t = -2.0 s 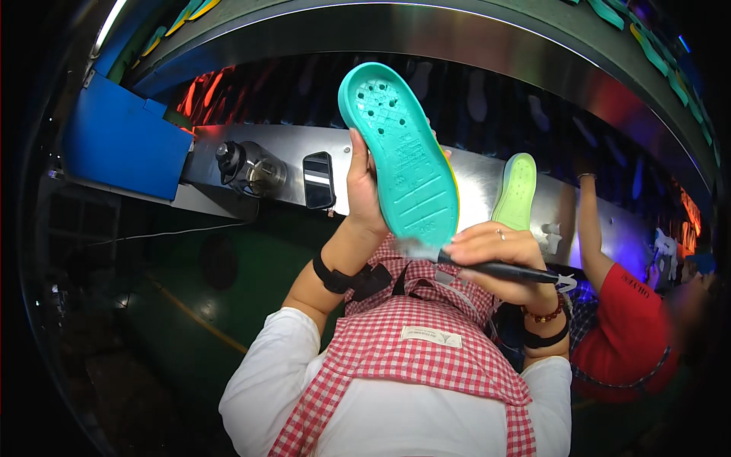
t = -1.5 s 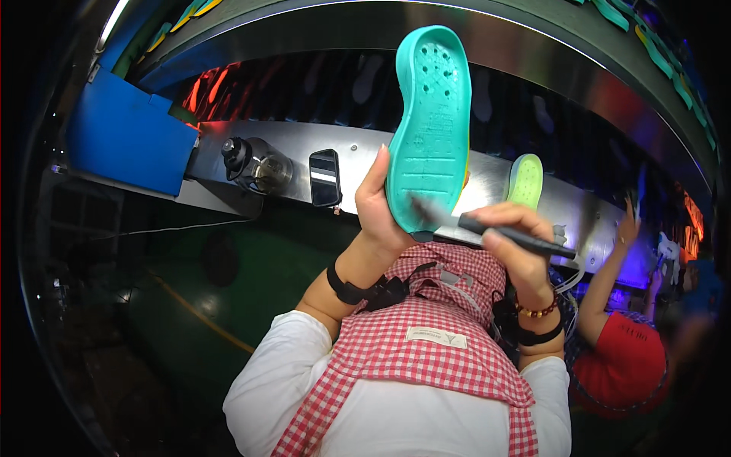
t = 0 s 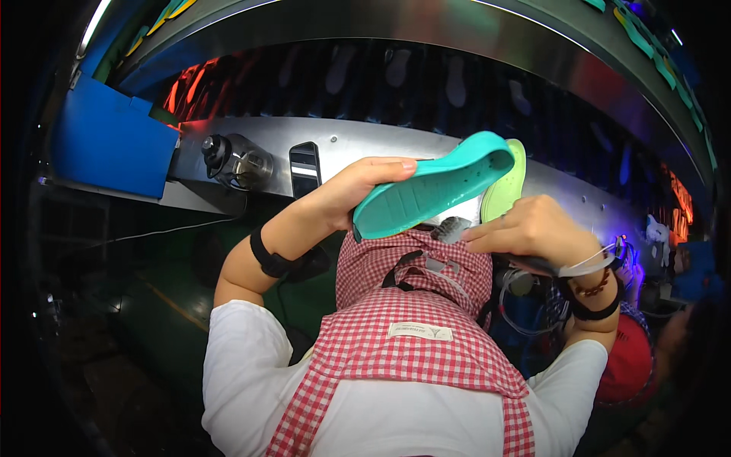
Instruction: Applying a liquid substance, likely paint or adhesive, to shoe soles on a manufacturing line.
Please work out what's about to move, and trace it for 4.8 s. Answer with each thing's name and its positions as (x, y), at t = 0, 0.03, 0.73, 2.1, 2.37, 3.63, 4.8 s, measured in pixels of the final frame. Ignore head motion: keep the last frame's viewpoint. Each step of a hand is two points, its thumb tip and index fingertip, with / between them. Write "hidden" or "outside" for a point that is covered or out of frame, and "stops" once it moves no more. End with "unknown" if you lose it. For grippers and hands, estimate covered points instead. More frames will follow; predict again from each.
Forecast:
black-handled brush: (503, 247) (502, 245) (483, 190) (524, 182) (496, 181) (477, 231) (479, 238)
teal and yellow shoe sole: (434, 189) (434, 186) (426, 159) outside stops
teal and yellow shoe sole: hidden hidden hidden (339, 5) (376, 147) (413, 165) (473, 148)
left hand: (417, 170)/(436, 173) (416, 167)/(437, 171) (391, 149)/(428, 153) (325, 54)/(336, 32) (350, 136)/(395, 125) (366, 131)/(437, 131) (407, 141)/(452, 151)
right hand: (501, 249)/(482, 242) (503, 242)/(484, 234) (476, 199)/(468, 185) (522, 191)/(524, 173) (498, 189)/(494, 168) (467, 233)/(461, 214) (471, 252)/(463, 235)

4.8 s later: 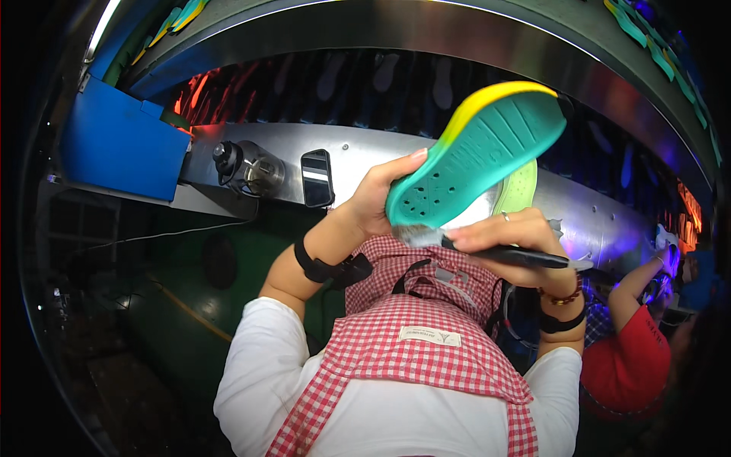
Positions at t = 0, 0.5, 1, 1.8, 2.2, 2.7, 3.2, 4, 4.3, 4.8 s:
black-handled brush: (482, 249) (501, 249) (515, 266) (499, 223) (494, 209) (494, 209) (488, 252) (498, 201) (518, 167) (540, 195)
teal and yellow shoe sole: (477, 158) (464, 197) (423, 170) (412, 166) (428, 127) (431, 112) (478, 190) (464, 175) (464, 171) outside
left hand: (411, 150)/(457, 161) (434, 173)/(456, 190) (354, 128)/(418, 136) (355, 131)/(423, 117) (371, 127)/(440, 114) (370, 121)/(430, 105) (439, 148)/(477, 167) (426, 154)/(463, 165) (440, 154)/(470, 161) (214, 14)/outside
right hand: (473, 262)/(465, 246) (509, 263)/(500, 251) (507, 273)/(508, 258) (481, 255)/(477, 234) (494, 223)/(490, 205) (488, 220)/(486, 196) (488, 257)/(481, 246) (496, 211)/(485, 188) (516, 166)/(521, 144) (549, 208)/(542, 187)

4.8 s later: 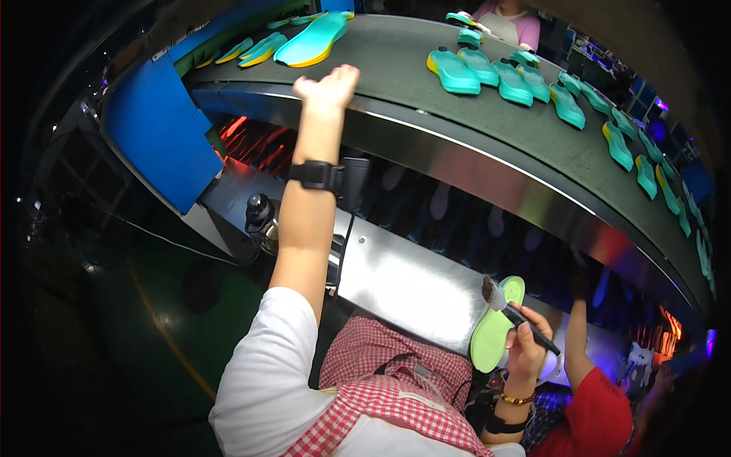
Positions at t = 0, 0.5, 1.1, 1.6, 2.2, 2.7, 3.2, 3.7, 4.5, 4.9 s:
black-handled brush: (519, 316) (523, 319) (528, 331) (486, 285) (475, 329) (485, 325) (488, 329) (491, 329) (485, 368) (507, 346)
teal and yellow shoe sole: (453, 71) (453, 71) (416, 189) (443, 310) (445, 305) (450, 298) (440, 261) (436, 260) (463, 323) (455, 312)
left hand: (305, 76)/(337, 69) (479, 106)/(465, 70) (380, 217)/(409, 207) (414, 274)/(459, 290) (414, 264)/(462, 278) (410, 254)/(464, 264) (387, 230)/(456, 235) (381, 224)/(451, 225) (449, 300)/(460, 311) (423, 278)/(439, 297)
right hand: (524, 327)/(522, 310) (519, 326)/(524, 311) (528, 339)/(533, 321) (475, 284)/(477, 274) (457, 333)/(458, 318) (468, 331)/(469, 314) (476, 339)/(478, 324) (490, 336)/(489, 322) (477, 374)/(469, 363) (498, 353)/(498, 340)

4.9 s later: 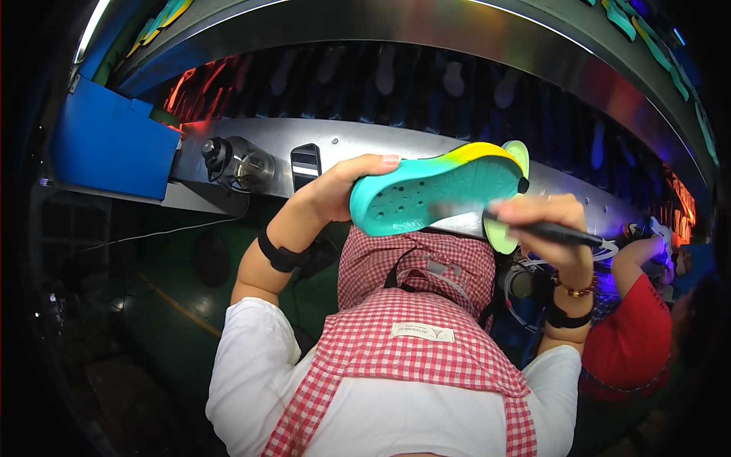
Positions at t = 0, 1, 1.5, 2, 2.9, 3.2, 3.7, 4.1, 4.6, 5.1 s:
black-handled brush: (519, 224) (475, 232) (489, 208) (464, 233) (497, 239) (510, 241) (532, 174) (560, 200) (543, 202) (535, 206)
teal and yellow shoe sole: (439, 190) (414, 177) (401, 133) (423, 112) (458, 194) (453, 201) (451, 174) (355, 47) outside outside
left hand: (389, 158)/(420, 178) (361, 134)/(440, 132) (340, 106)/(418, 96) (375, 116)/(430, 104) (440, 161)/(463, 166) (444, 176)/(460, 177) (423, 157)/(452, 158) (290, 48)/(345, 24) outside outside
right hand: (509, 235)/(505, 217) (454, 236)/(452, 218) (493, 214)/(487, 198) (456, 243)/(446, 224) (489, 250)/(475, 237) (514, 252)/(497, 239) (525, 171)/(519, 159) (566, 211)/(560, 191) (549, 204)/(545, 192) (532, 206)/(528, 192)

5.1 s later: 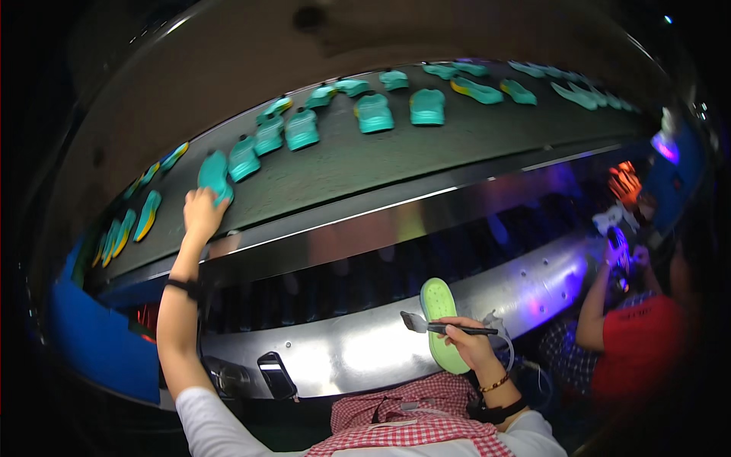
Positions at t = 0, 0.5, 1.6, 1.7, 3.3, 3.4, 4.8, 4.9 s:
black-handled brush: (450, 328) (439, 329) (377, 375) (378, 386) (387, 384) (389, 387) (400, 398) (410, 405)
teal and yellow shoe sole: (214, 178) (250, 355) (355, 371) (351, 372) (352, 336) (357, 339) (335, 351) (327, 353)
left hand: (223, 202)/(212, 199) (228, 366)/(262, 347) (313, 348)/(355, 330) (311, 349)/(353, 331) (307, 344)/(339, 330) (315, 345)/(347, 335) (290, 331)/(338, 313) (283, 333)/(331, 312)
right hand: (447, 330)/(439, 321) (432, 338)/(427, 324) (367, 386)/(357, 375) (369, 389)/(358, 378) (384, 394)/(369, 387) (388, 397)/(373, 390) (389, 391)/(380, 387) (398, 403)/(387, 398)

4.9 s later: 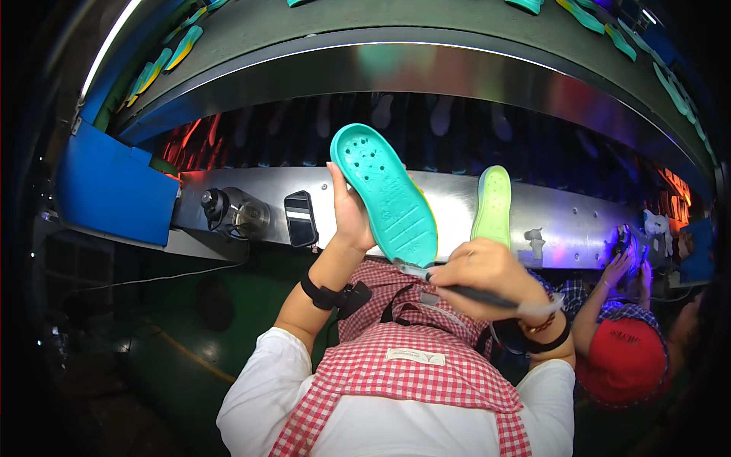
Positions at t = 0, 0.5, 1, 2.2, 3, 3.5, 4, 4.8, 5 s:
black-handled brush: (459, 288) (461, 270) (452, 258) (472, 280) (464, 222) (527, 217) (531, 225) stops
teal and yellow shoe sole: (385, 197) (381, 183) (409, 164) (435, 224) (432, 200) (311, 94) hidden hidden hidden
left hand: (333, 164)/(397, 153) (324, 160)/(391, 140) (362, 171)/(397, 140) (408, 190)/(437, 191) (391, 184)/(423, 176) (260, 112)/(299, 88) outside (414, 2)/(385, 2) outside
right hand: (445, 281)/(439, 271) (453, 276)/(447, 259) (451, 256)/(441, 238) (466, 282)/(450, 276) (469, 230)/(457, 214) (531, 227)/(524, 208) (534, 229)/(531, 216) stops

